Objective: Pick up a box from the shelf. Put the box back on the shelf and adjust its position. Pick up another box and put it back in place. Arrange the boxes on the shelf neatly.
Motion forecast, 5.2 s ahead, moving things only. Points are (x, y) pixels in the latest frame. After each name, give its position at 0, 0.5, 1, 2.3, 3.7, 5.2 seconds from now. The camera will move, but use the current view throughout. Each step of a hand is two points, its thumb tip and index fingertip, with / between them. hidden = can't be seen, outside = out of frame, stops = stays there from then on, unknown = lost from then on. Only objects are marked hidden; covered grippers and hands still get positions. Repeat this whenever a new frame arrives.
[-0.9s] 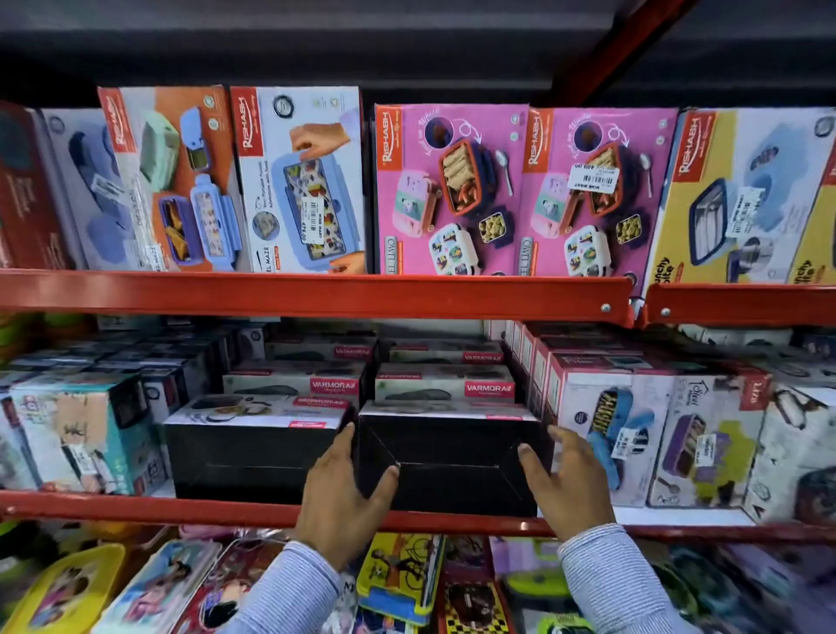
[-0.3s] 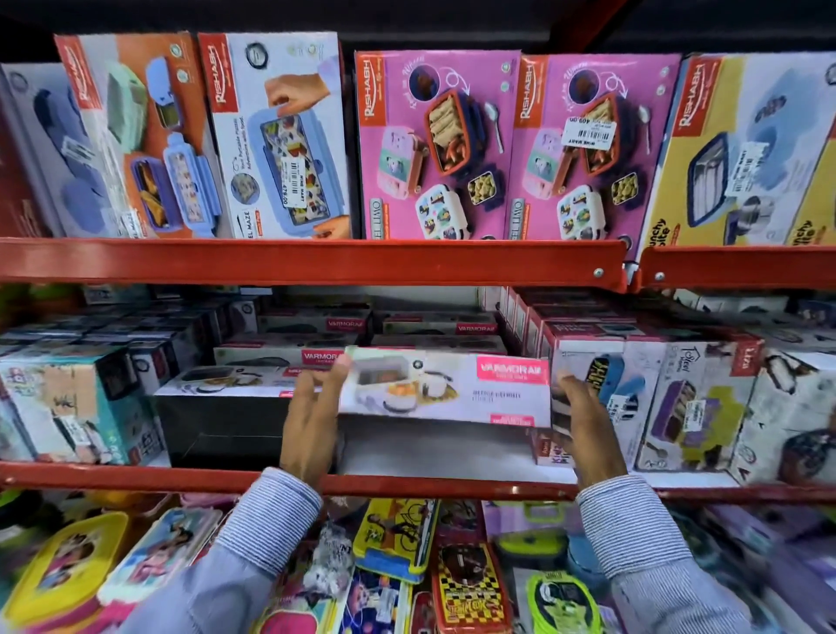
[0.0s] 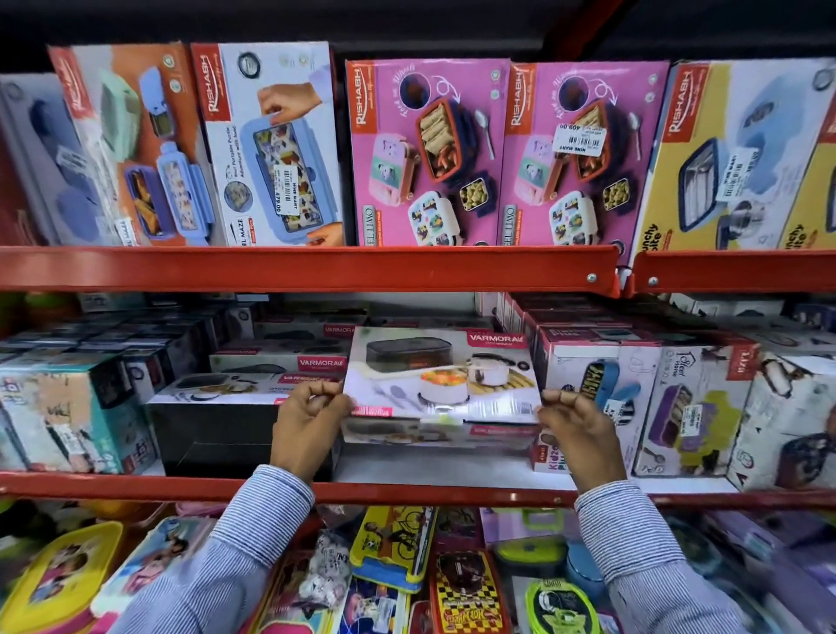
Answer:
Varmora lunch box carton: (441, 383) (444, 423) (448, 426) (448, 426) (448, 426) (439, 436)
Varmora lunch box carton: (232, 426) (232, 426) (232, 426) (226, 398) (240, 429) (240, 429)
left hand: (351, 401)/(341, 397) (365, 458)/(355, 429) (341, 466)/(342, 431) (156, 426)/(152, 395) (134, 454)/(128, 434) (367, 459)/(349, 437)
right hand: (537, 412)/(537, 401) (519, 461)/(525, 438) (503, 457)/(518, 435) (307, 432)/(327, 412) (327, 483)/(346, 451) (510, 484)/(527, 454)

